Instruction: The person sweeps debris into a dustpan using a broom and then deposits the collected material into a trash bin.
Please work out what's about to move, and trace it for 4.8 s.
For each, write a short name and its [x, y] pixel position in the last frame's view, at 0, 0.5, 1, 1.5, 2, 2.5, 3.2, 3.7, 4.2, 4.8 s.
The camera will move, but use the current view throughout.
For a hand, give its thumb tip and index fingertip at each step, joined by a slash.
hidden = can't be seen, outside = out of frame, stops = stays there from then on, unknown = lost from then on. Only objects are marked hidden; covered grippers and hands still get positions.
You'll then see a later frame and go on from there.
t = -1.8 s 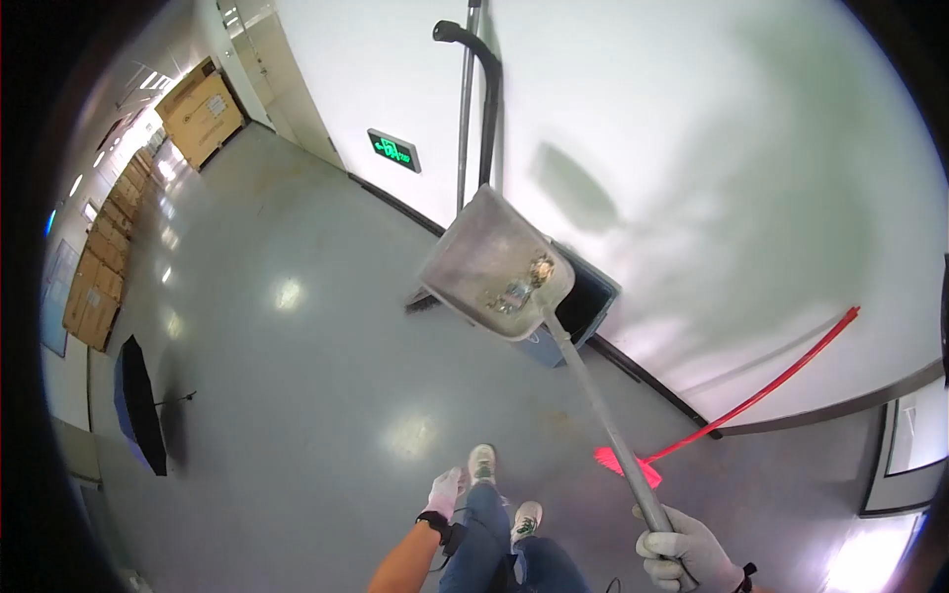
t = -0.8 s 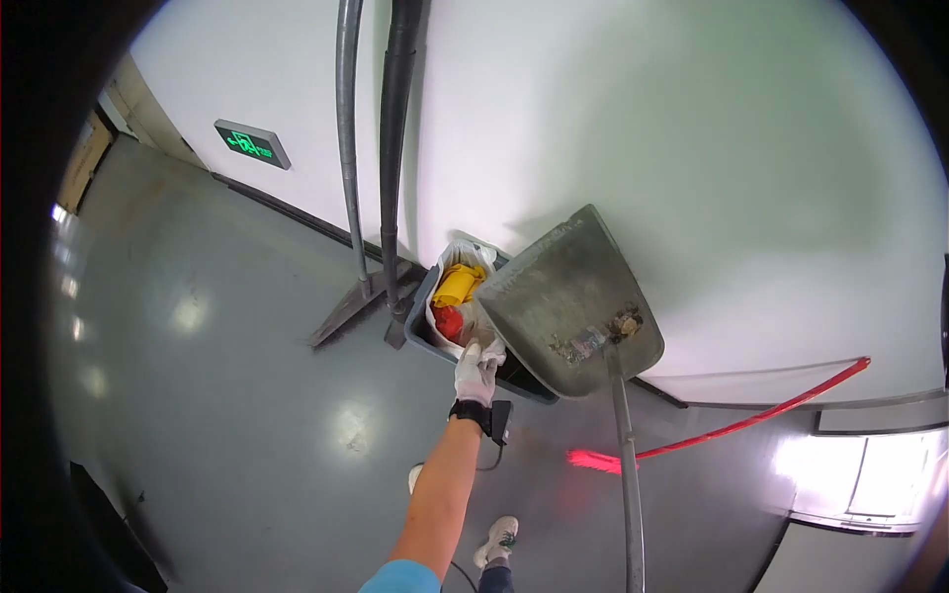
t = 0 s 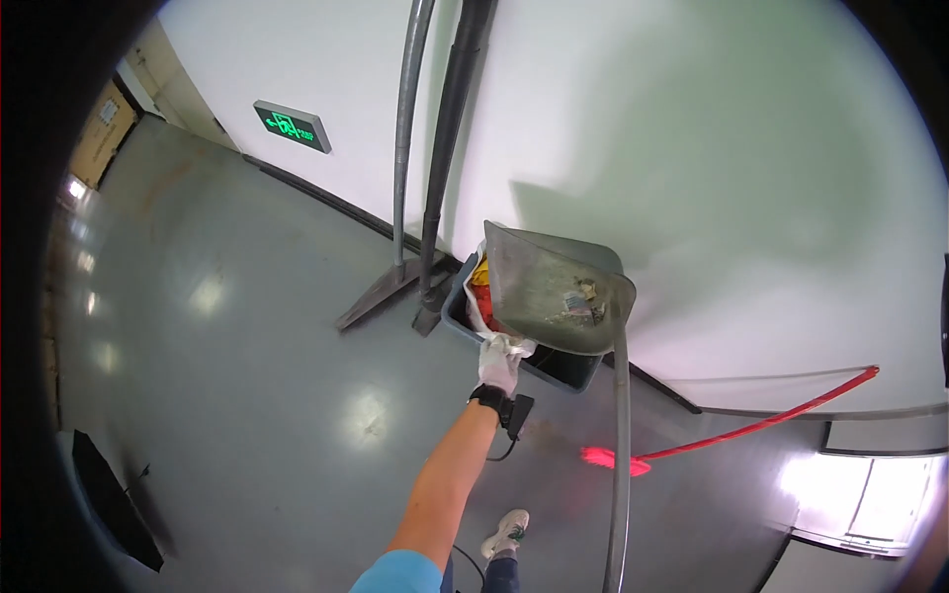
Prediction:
grey long-handled dustpan: [556, 289] [538, 271] [524, 263] [559, 249] [607, 286] [666, 412] [528, 458] [469, 425] [417, 446] [375, 513]
red broom: [737, 431] [737, 431] [737, 431] [737, 431] [737, 431] [737, 431] [737, 431] [737, 431] [737, 431] [717, 432]
left hand: [498, 338]/[502, 339] [505, 332]/[504, 331] [505, 331]/[500, 327] [501, 333]/[497, 332] [491, 337]/[492, 334] [489, 328]/[495, 330] [522, 580]/[537, 558] [430, 548]/[438, 532] [328, 547]/[320, 533] outside/[334, 592]
right hand: outside outside/[616, 588] outside/[603, 592] outside outside outside [518, 556]/[513, 557] [450, 522]/[437, 526] [755, 437]/[765, 437] [762, 407]/[762, 405]

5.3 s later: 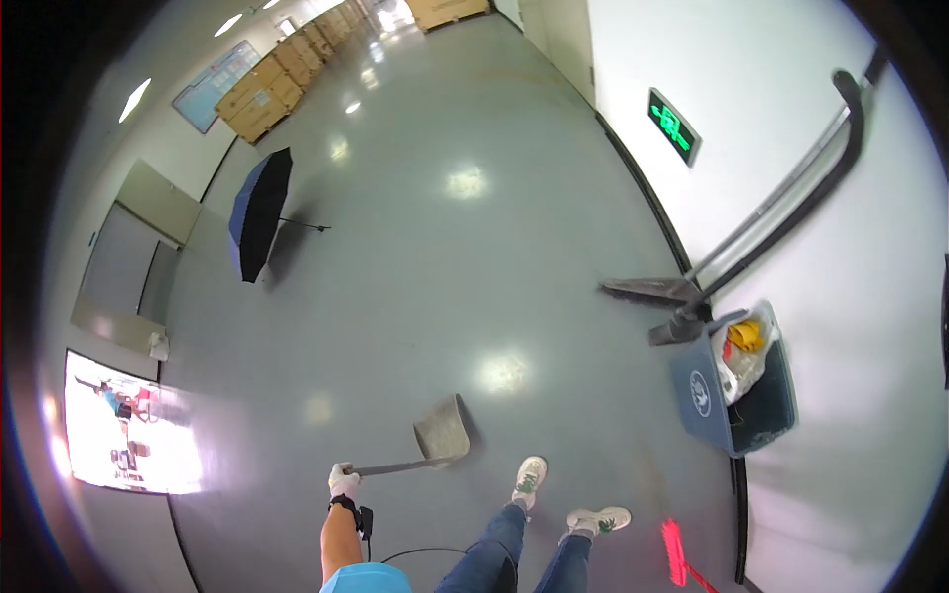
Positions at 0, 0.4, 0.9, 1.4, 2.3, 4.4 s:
red broom: [697, 578] outside [719, 592] [723, 564] [710, 542] [722, 278]
grey broom and black vacuum wand bunch: [778, 215] [778, 215] [778, 215] [778, 215] [758, 168] [673, 78]
left hand: [355, 476]/[349, 467] [363, 485]/[361, 477] [373, 437]/[358, 429] [685, 282]/[662, 249] [774, 184]/[757, 157] [677, 77]/[663, 59]
right hand: outside outside outside outside [719, 589]/outside [769, 313]/[758, 320]

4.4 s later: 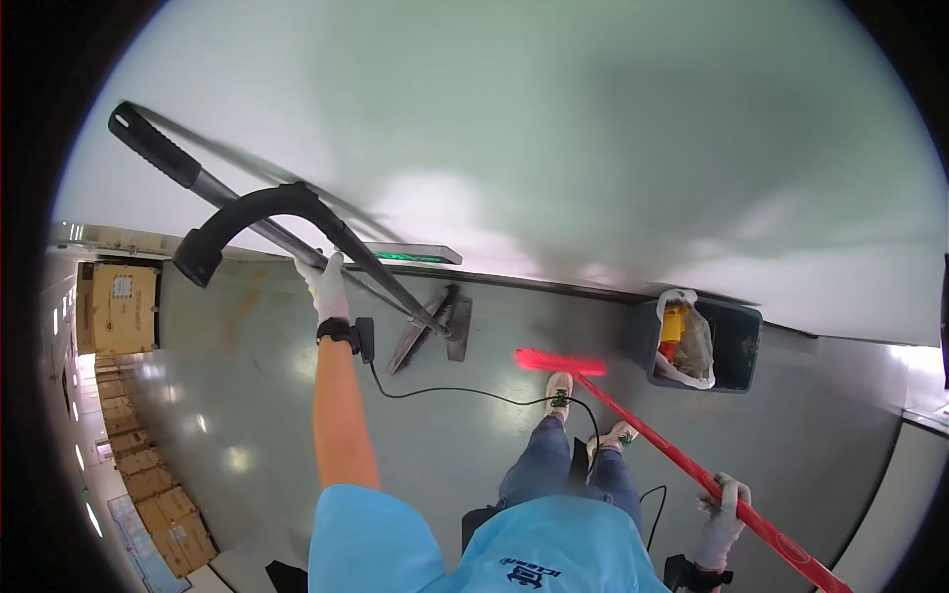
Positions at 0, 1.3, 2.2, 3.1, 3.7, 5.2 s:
red broom: [660, 442] [621, 411] [605, 402] [663, 446] [680, 479] [709, 519]
grey broom and black vacuum wand bunch: [338, 259] [339, 261] [342, 271] [372, 289] stops
left hand: [339, 256]/[300, 251] [343, 224]/[319, 243] [346, 269]/[329, 276] [468, 549]/[462, 548] outside outside
right hand: [732, 481]/[725, 481] [621, 417]/[620, 415] [711, 457]/[669, 448] [729, 511]/[728, 496] [732, 534]/[733, 518] [767, 550]/[766, 537]

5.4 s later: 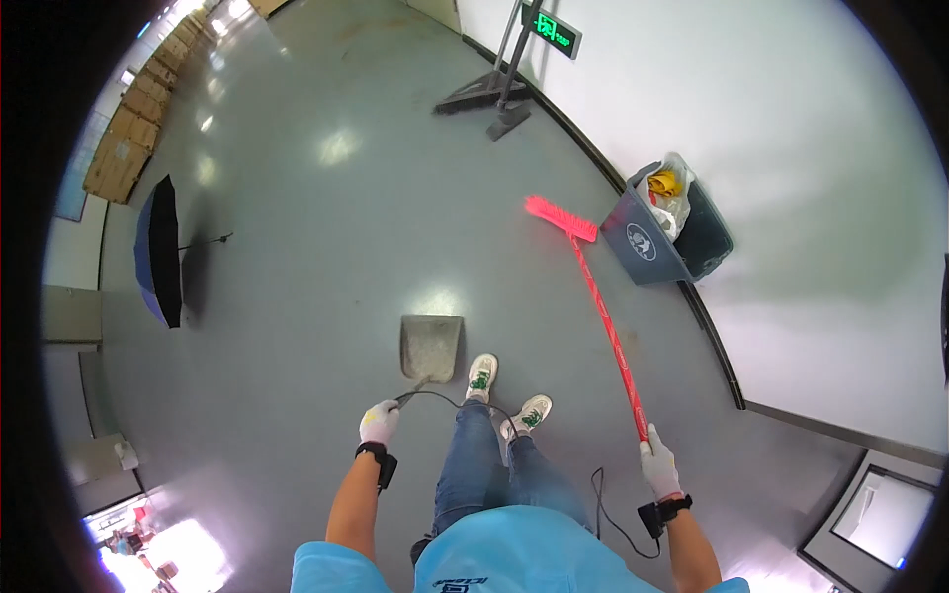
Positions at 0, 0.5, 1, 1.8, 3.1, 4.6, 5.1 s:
grey long-handled dustpan: [430, 348] [477, 308] [470, 307] [471, 315] [475, 338] stops
red broom: [609, 329] [566, 355] [534, 378] [527, 422] [704, 414] [688, 269] [720, 346]
blue-grey trash bin: [666, 225] [666, 225] [666, 225] [666, 225] [666, 225] [585, 144] [574, 120]
white plastic trash bag: [666, 197] [666, 197] [666, 197] [666, 197] [666, 197] [575, 113] [564, 90]
left hand: [394, 408]/[395, 402] [442, 335]/[442, 335] [438, 338]/[437, 337] [415, 338]/[415, 335] [558, 280]/[543, 271] [540, 143]/[539, 145] [514, 115]/[514, 117]
right hand: [645, 446]/[652, 427] [605, 480]/[613, 461] [616, 537]/[620, 518] [550, 590]/[568, 569] [685, 501]/[687, 496] [710, 303]/[709, 304] [738, 429]/[738, 442]

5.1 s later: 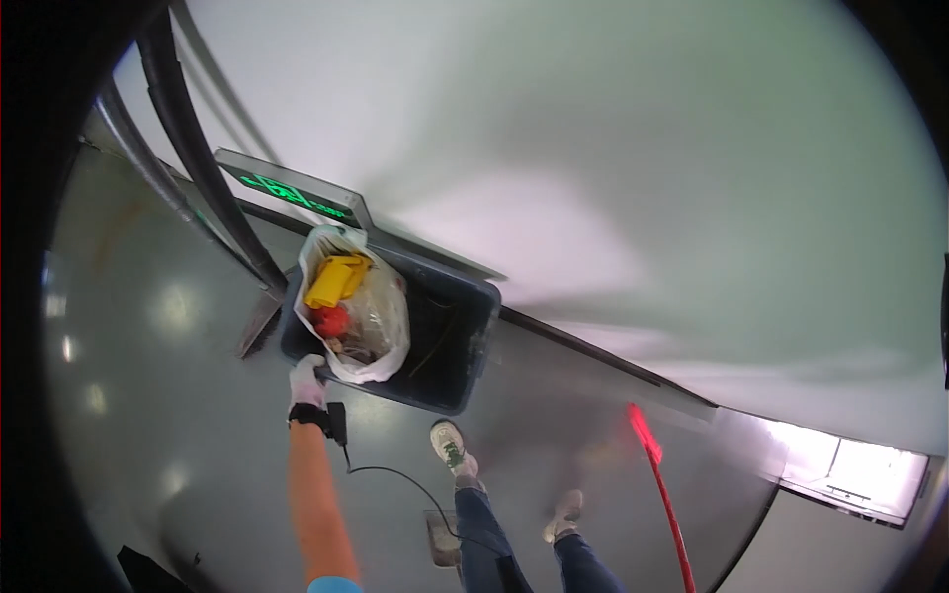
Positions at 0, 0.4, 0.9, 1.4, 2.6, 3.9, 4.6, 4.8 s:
red broom: [670, 514] [633, 491] [619, 450] [643, 461] [667, 533] [673, 541] [614, 571] [602, 592]
left hand: [315, 358]/[316, 357] [311, 398]/[320, 396] [439, 558]/[435, 544] [498, 584]/[491, 573] outside outside outside outside
right hand: outside outside [715, 515]/[719, 509] [703, 513]/[703, 501] [686, 580]/[688, 570] [670, 590]/[669, 586] outside outside

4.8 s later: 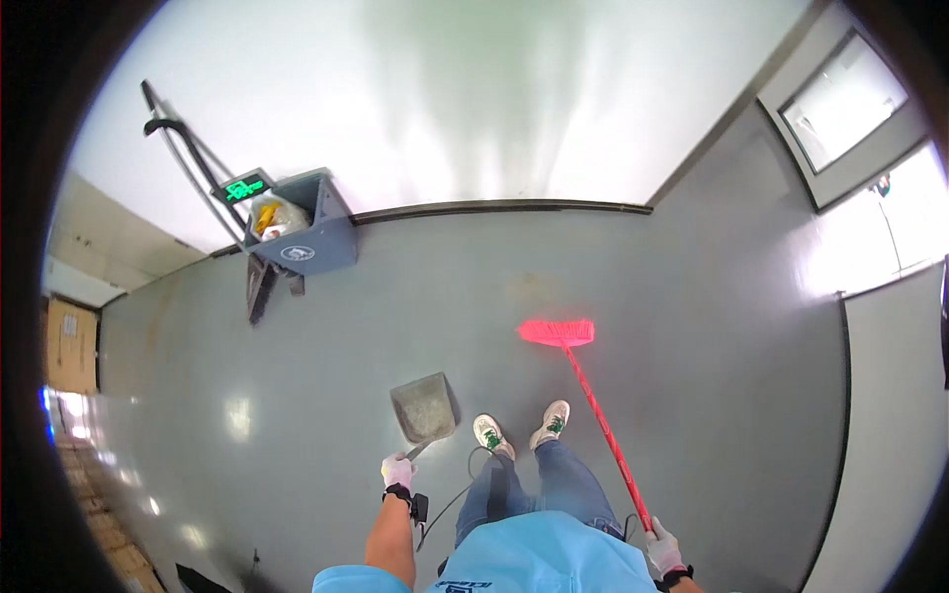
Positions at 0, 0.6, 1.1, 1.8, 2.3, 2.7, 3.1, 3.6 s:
grey long-handled dustpan: [424, 408] [482, 380] [481, 382] [476, 411] [479, 421] [475, 439] [476, 446] [472, 449]
red broom: [605, 425] [625, 411] [566, 464] [611, 418] [582, 495] [561, 478] [554, 534] [587, 508]
left hand: [407, 461]/[406, 453] [441, 418]/[445, 412] [459, 406]/[460, 404] [463, 468]/[462, 456] [468, 477]/[468, 472] [461, 501]/[460, 493] [464, 522]/[466, 525] [469, 549]/[470, 555]
right hand: [648, 534]/[654, 521] [624, 520]/[636, 503] [653, 574]/[646, 557] [668, 505]/[668, 483] [681, 572]/[675, 552] [629, 559]/[629, 536] outside outside/[644, 576]

